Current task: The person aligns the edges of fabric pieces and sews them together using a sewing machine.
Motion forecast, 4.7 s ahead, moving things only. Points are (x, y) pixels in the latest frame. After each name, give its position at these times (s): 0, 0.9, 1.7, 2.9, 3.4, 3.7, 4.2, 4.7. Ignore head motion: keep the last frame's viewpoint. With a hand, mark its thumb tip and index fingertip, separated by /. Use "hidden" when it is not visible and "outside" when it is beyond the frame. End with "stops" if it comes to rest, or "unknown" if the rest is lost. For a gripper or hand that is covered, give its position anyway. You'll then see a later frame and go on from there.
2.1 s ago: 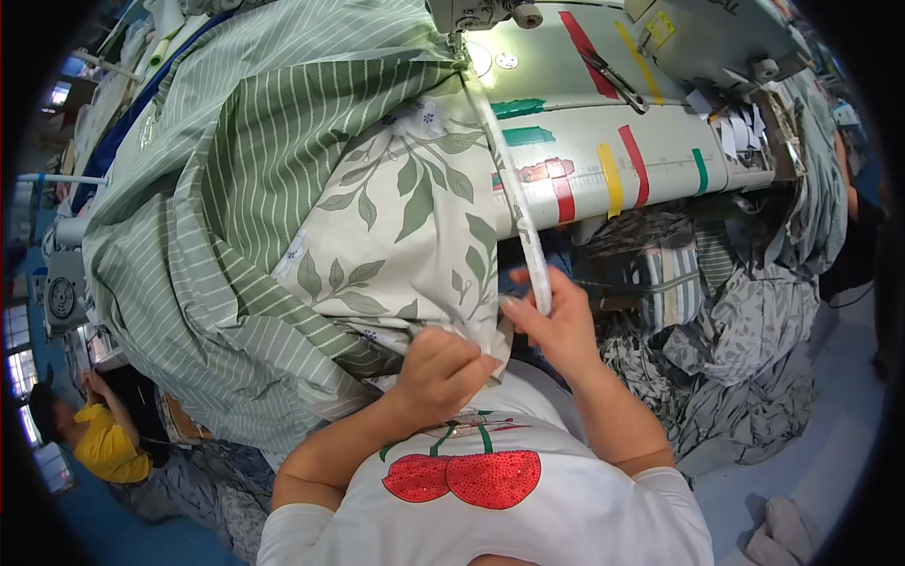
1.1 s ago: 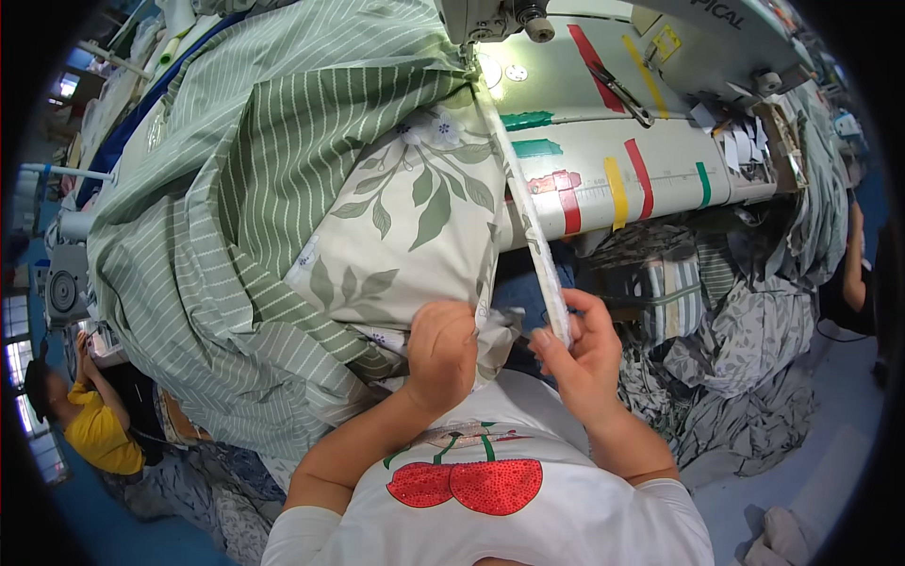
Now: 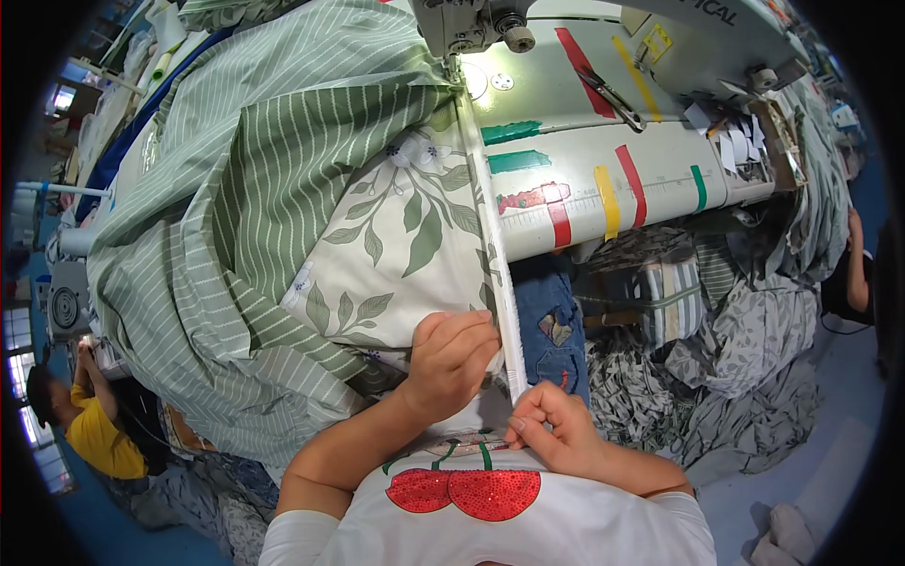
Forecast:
green striped fabric: (247, 205) (247, 205) (225, 204) (305, 231) (287, 219) (282, 199) (289, 179) (353, 171)
narrow white trim strip: (495, 241) (491, 214) (488, 209) hidden hidden hidden hidden hidden
left hand: (483, 359)/(496, 342) (489, 358)/(501, 347) (188, 213)/(173, 198) (503, 303)/(496, 272) (434, 184)/(440, 137) (427, 76)/(420, 60) (434, 62)/(433, 52) (416, 21)/(417, 16)
right hand: (516, 422)/(518, 419) (520, 310)/(510, 296) (513, 317)/(499, 307) (521, 331)/(517, 326) (523, 325)/(517, 324) (524, 330)/(518, 329) (533, 336)/(533, 335) (523, 264)/(516, 260)

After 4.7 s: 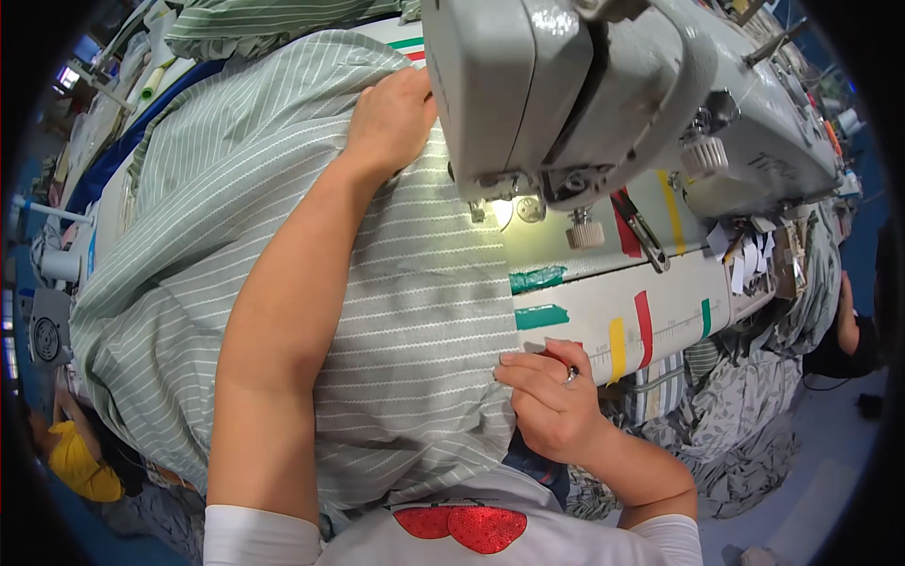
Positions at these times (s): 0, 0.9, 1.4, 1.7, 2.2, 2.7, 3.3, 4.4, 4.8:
green striped fabric: (353, 283) (324, 266) (301, 281) (282, 304) (272, 282) (244, 256) (228, 335) stops
cream floral fabric: hidden (482, 423) (476, 407) (570, 549) (443, 384) (399, 392) (410, 395) (399, 402) (400, 394)
narrow white trim strip: hidden hidden (500, 350) (505, 340) (513, 325) (496, 335) (521, 367) (496, 380) (495, 376)
left hand: (436, 98)/(437, 91) (379, 147)/(372, 84) (201, 376)/(192, 373) (34, 267)/(33, 254) (135, 277)/(117, 260) (171, 369)/(159, 335) (471, 478)/(476, 471) (477, 486)/(486, 487) (480, 486)/(493, 486)
right hand: (526, 405)/(520, 406) (533, 381)/(531, 364) (449, 440)/(440, 411) (588, 535)/(571, 500) (490, 452)/(490, 435) (491, 451)/(496, 443) (534, 486)/(527, 477) (489, 513)/(483, 525) (496, 504)/(496, 511)

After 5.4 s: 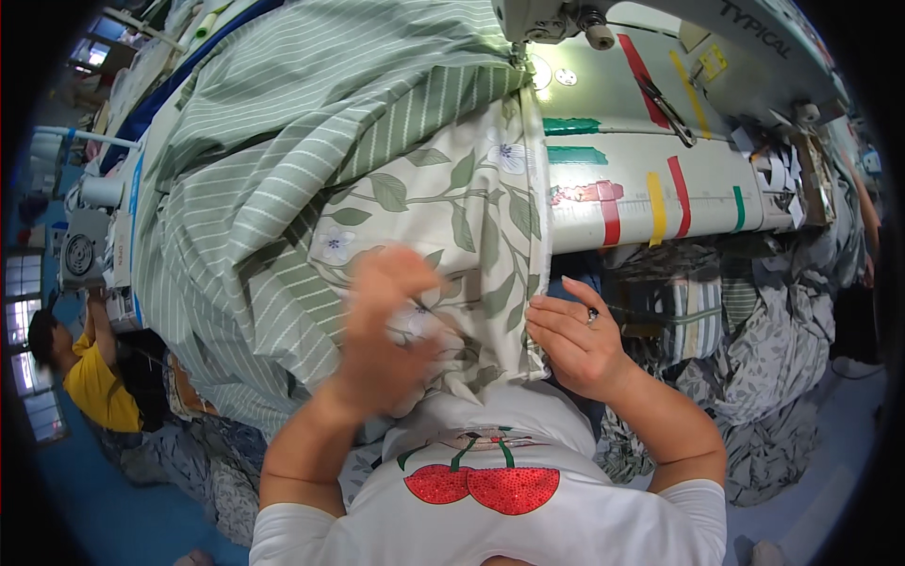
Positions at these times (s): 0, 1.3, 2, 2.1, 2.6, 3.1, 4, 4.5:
green striped fabric: (269, 177) (250, 159) (346, 215) (354, 214) (358, 233) (387, 200) (403, 145) (407, 109)
cream floral fabric: (445, 233) (425, 257) hidden hidden hidden hidden hidden hidden
left hand: (438, 318)/(434, 278) (225, 233)/(220, 228) (517, 473)/(517, 467) (524, 464)/(522, 451) (434, 205)/(417, 154) (387, 184)/(376, 136) (495, 20)/(501, 18) outside
right hand: (545, 340)/(533, 326) (560, 334)/(539, 325) (548, 345)/(540, 334) (556, 343)/(549, 336) (557, 343)/(553, 342) (559, 338)/(554, 338) (564, 321)/(558, 318) (567, 203)/(555, 194)

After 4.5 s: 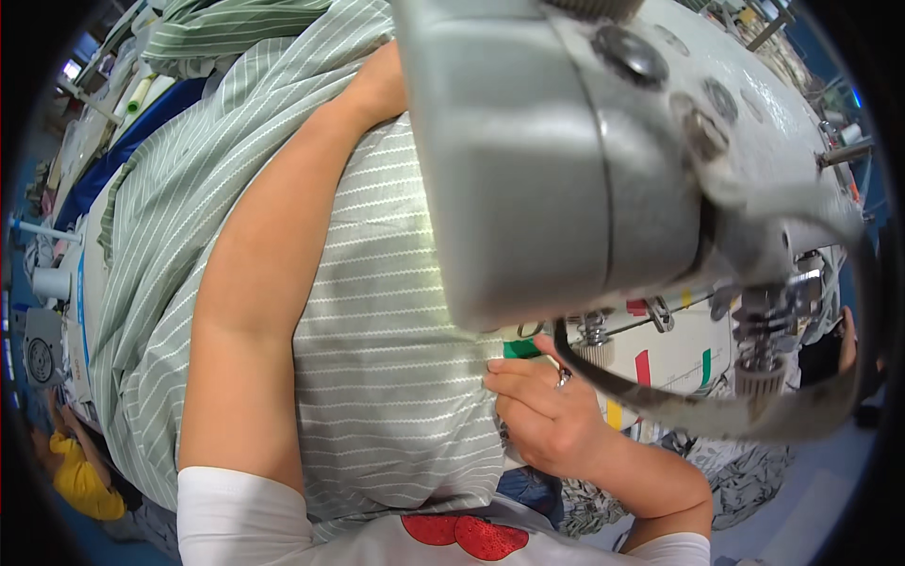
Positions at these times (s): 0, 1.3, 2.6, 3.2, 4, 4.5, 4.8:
green striped fabric: (339, 297) (306, 517) (298, 487) (306, 528) (302, 507) (261, 520) (202, 367)
cream floral fabric: hidden (494, 487) (494, 487) (494, 487) (466, 515) outside (396, 518)
left hand: (443, 77)/(443, 62) (80, 405)/(82, 391) (431, 516)/(421, 502) (248, 406)/(211, 373) (379, 496)/(388, 492) (288, 467)/(265, 437) (245, 374)/(235, 337)
right hand: (519, 405)/(506, 401) (465, 533)/(445, 521) (457, 492)/(468, 480) (447, 528)/(442, 525) (431, 498)/(426, 492) (482, 563)/(467, 531) (473, 553)/(459, 532)

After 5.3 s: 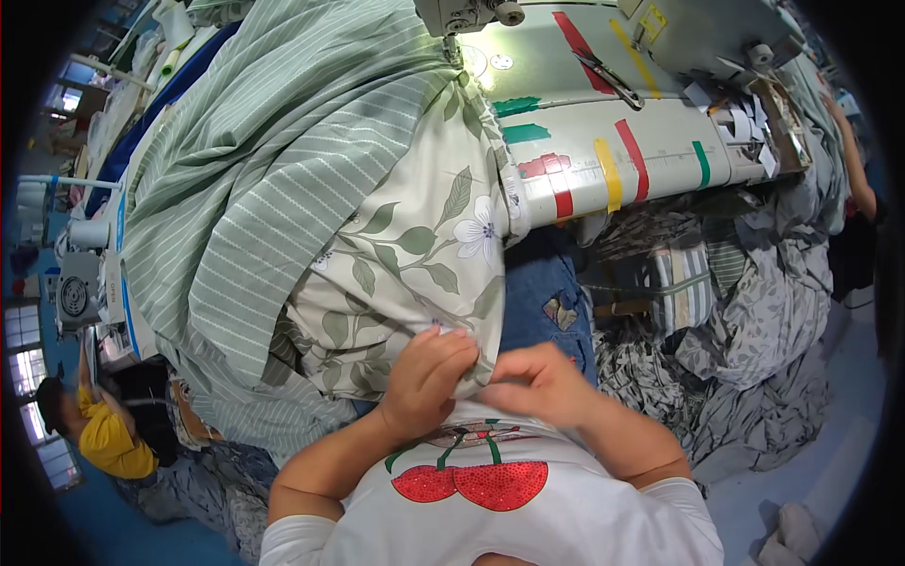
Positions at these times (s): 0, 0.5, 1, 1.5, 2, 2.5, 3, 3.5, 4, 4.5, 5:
green striped fabric: (254, 184) (254, 184) (254, 184) (254, 184) (254, 184) (254, 184) (237, 194) (239, 168) (321, 214) (339, 206) (338, 201)
narrow white trim strip: (509, 177) (514, 211) (505, 235) (505, 247) (504, 239) (499, 218) (497, 204) (495, 206) (507, 206) hidden hidden
left hand: (461, 378)/(473, 346) (473, 363)/(489, 340) (496, 356)/(505, 340) (497, 384)/(507, 370) (497, 384)/(508, 375) (500, 379)/(509, 372) (294, 269)/(265, 249) (240, 319)/(237, 302) (516, 410)/(512, 403) (369, 244)/(350, 204) (423, 41)/(409, 16)
right hand: (491, 385)/(477, 368) (548, 337)/(530, 332) (525, 404)/(510, 423) (513, 415)/(503, 435) (510, 410)/(502, 430) (522, 338)/(511, 323) (522, 341)/(503, 329) (524, 340)/(503, 328) (528, 355)/(524, 342) (538, 351)/(535, 348) (535, 348)/(532, 349)

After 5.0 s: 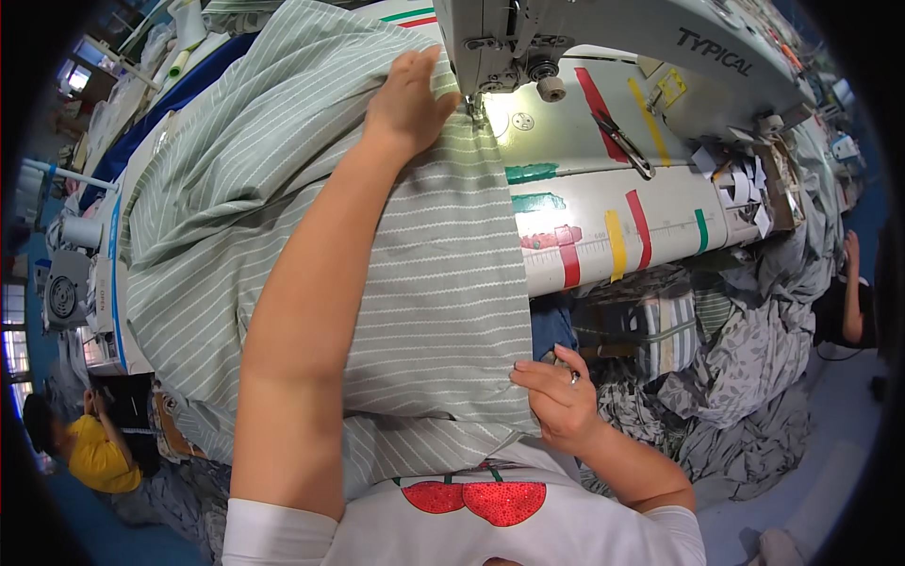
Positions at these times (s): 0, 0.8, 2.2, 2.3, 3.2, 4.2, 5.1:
green striped fabric: (361, 255) (383, 191) (324, 216) (324, 216) (289, 211) (310, 249) (310, 249)
left hand: (451, 88)/(438, 58) (453, 56)/(456, 51) (249, 326)/(191, 293) (248, 366)/(195, 355) (46, 176)/(52, 168) (311, 460)/(313, 464) (374, 401)/(388, 405)
right hand: (534, 400)/(531, 401) (545, 366)/(548, 364) (470, 391)/(468, 355) (441, 392)/(440, 351) (498, 417)/(492, 378) (570, 416)/(569, 419) (554, 386)/(544, 390)

